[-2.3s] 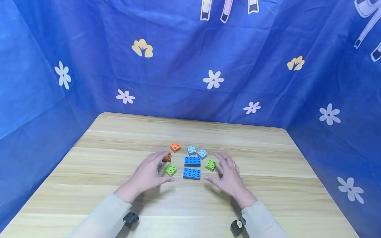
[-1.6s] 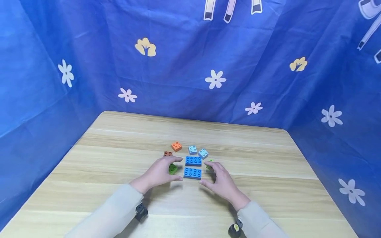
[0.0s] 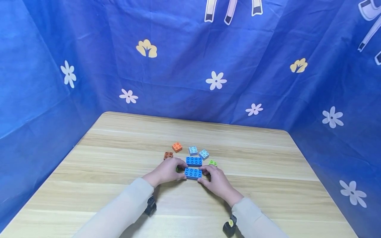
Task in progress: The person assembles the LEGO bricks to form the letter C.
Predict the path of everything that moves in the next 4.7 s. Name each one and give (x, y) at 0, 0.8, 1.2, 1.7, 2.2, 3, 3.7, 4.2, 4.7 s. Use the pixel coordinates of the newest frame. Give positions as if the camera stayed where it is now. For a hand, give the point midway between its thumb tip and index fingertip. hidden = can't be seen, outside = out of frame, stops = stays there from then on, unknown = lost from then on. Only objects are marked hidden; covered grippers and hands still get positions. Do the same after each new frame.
blue 2x4 brick: (193, 174) (190, 179) (189, 187) (188, 193) stops
left hand: (177, 173) (173, 179) (171, 188) (171, 195) (171, 197) stops
right hand: (189, 174) (186, 181) (184, 189) (184, 196) (184, 198) (201, 180) (206, 168) stops

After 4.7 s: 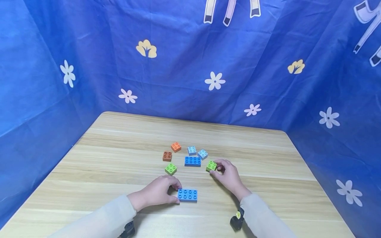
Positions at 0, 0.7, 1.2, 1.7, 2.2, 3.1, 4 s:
lime green 2x2 brick: (211, 167) (205, 180) (200, 190) stops
right hand: (202, 168) (196, 182) (191, 192) (189, 194) stops

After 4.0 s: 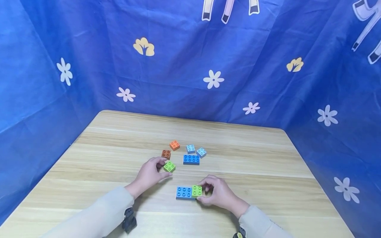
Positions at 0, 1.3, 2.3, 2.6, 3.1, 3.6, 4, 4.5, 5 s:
lime green 2x2 brick: (170, 167) (174, 180) (176, 188) stops
left hand: (159, 168) (165, 181) (167, 191) stops
right hand: (187, 194) (187, 194) (187, 194) (187, 194) (187, 194) (187, 194) (189, 193) (197, 175) (196, 158)

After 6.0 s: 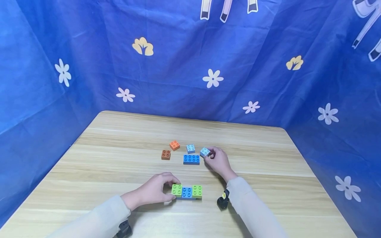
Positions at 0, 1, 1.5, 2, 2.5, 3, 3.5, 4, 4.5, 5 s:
light blue 2x2 brick: (205, 153) (195, 170) (184, 183) (177, 188) stops
right hand: (196, 154) (186, 172) (175, 184) (169, 189) stops

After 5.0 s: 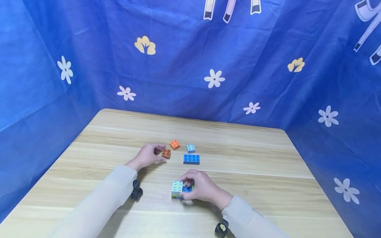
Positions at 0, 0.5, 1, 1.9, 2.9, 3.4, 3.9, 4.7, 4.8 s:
brown 2x2 brick: (166, 154) (166, 156) (172, 162) (177, 184) stops
left hand: (155, 153) (155, 156) (161, 163) (166, 187) (166, 188) (166, 188) (164, 185) (159, 151) (160, 148)

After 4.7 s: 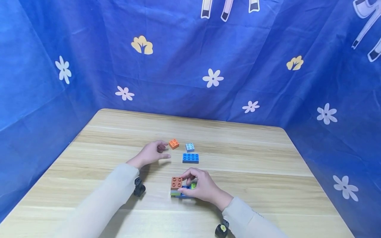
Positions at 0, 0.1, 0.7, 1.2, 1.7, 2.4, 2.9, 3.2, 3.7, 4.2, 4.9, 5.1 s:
orange 2x2 brick: (174, 143) (174, 143) (174, 143) (174, 144) (170, 145) (172, 164) (177, 180) stops
left hand: (158, 151) (159, 148) (163, 144) (162, 145) (158, 146) (161, 165) (165, 180) (165, 182) stops

